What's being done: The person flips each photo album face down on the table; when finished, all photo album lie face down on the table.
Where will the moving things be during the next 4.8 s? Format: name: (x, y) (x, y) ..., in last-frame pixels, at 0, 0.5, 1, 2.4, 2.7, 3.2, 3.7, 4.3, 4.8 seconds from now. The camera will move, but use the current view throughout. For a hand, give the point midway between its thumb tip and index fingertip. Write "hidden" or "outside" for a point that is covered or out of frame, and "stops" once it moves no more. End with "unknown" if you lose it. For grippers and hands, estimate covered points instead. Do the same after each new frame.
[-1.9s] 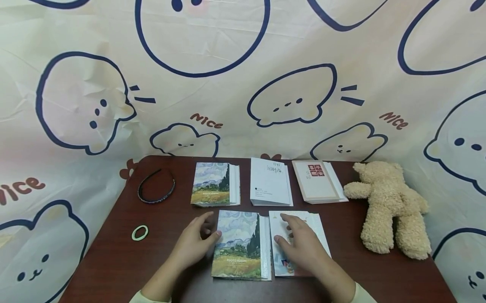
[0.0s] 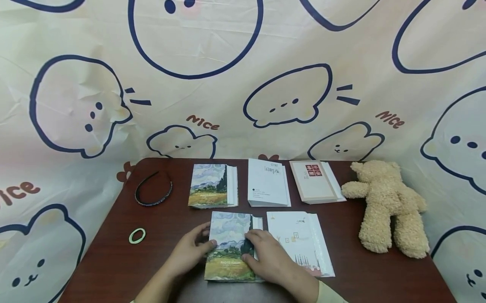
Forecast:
photo album with landscape painting cover and green spine: (233, 246) (231, 245) (229, 244) (226, 241) (226, 241) (229, 240) (234, 240) (244, 239) (254, 240)
left hand: (210, 231) (202, 228) (203, 227) (209, 222) (211, 222) (218, 221) (225, 221) (233, 223) (241, 228)
right hand: (238, 245) (236, 244) (233, 243) (226, 240) (225, 239) (227, 233) (232, 229) (243, 230) (254, 232)

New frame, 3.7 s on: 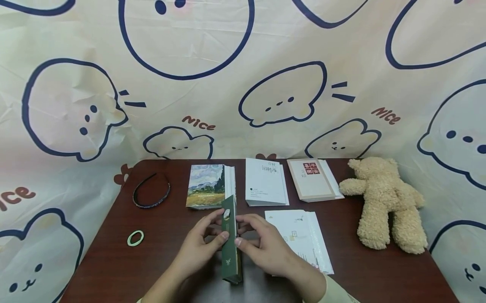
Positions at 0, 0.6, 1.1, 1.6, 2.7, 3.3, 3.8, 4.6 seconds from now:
photo album with landscape painting cover and green spine: (232, 240) (241, 239) (252, 240) (256, 242) (248, 243) (239, 244) (232, 243) (223, 244)
left hand: (222, 221) (231, 223) (239, 228) (241, 239) (231, 243) (224, 243) (218, 244) (210, 243)
right hand: (229, 230) (240, 230) (251, 232) (260, 232) (259, 233) (251, 235) (246, 236) (238, 238)

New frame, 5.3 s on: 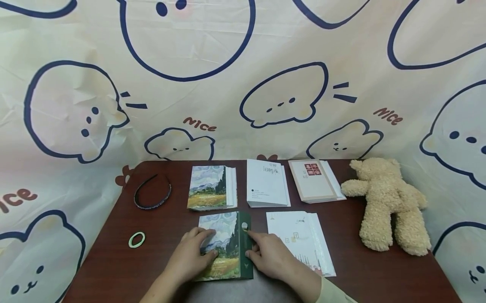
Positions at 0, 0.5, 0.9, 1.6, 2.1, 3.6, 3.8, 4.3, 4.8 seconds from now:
left hand: (213, 242) (221, 236) (232, 234) (254, 239) (264, 243) (273, 244) (272, 243) (266, 240) (265, 238)
right hand: (242, 241) (248, 237) (256, 235) (276, 236) (292, 236) (303, 242) (302, 243) (296, 242) (296, 241)

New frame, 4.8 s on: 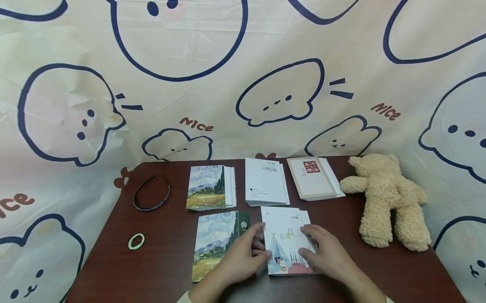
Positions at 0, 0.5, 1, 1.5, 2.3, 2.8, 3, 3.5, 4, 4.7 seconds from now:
white photo album with tent illustration and light blue spine: (291, 241) (289, 240) (289, 239) (288, 238) (285, 236) (283, 235) (281, 235) (278, 234) (276, 233) (275, 233)
left hand: (264, 237) (263, 236) (262, 234) (261, 233) (262, 231) (263, 230) (264, 230) (266, 228) stops
right hand: (295, 239) (294, 239) (292, 238) (291, 239) (287, 239) (285, 238) (284, 237) (282, 237) (278, 237) (276, 234)

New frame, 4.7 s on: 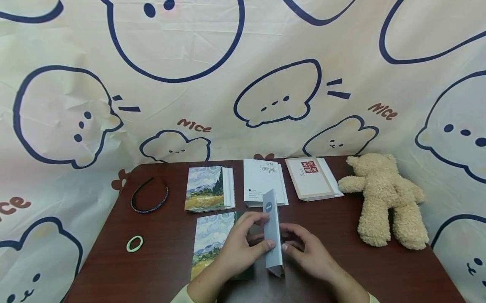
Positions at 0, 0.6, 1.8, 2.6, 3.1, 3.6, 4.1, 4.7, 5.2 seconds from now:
white photo album with tent illustration and light blue spine: (273, 233) (275, 233) (281, 233) (289, 232) (293, 234) (298, 235) (302, 236) stops
left hand: (268, 227) (268, 229) (271, 227) (275, 236) (279, 246) (282, 253) (283, 255) (281, 255) (278, 254)
right hand: (275, 235) (277, 225) (280, 222) (288, 223) (296, 223) (302, 225) (309, 226) (316, 225) (315, 231)

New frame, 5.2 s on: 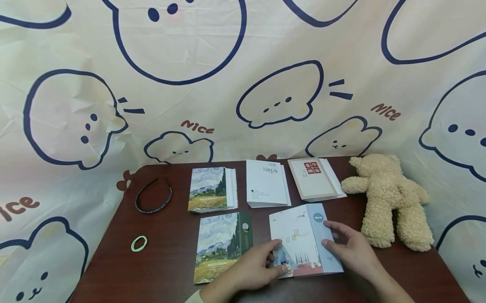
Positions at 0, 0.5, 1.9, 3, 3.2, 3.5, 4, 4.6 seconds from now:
left hand: (280, 255) (277, 254) (273, 250) (260, 236) (254, 233) (243, 226) (221, 220) (200, 210)
right hand: (318, 231) (316, 236) (312, 238) (289, 225) (280, 224) (266, 222) (246, 219) (227, 211)

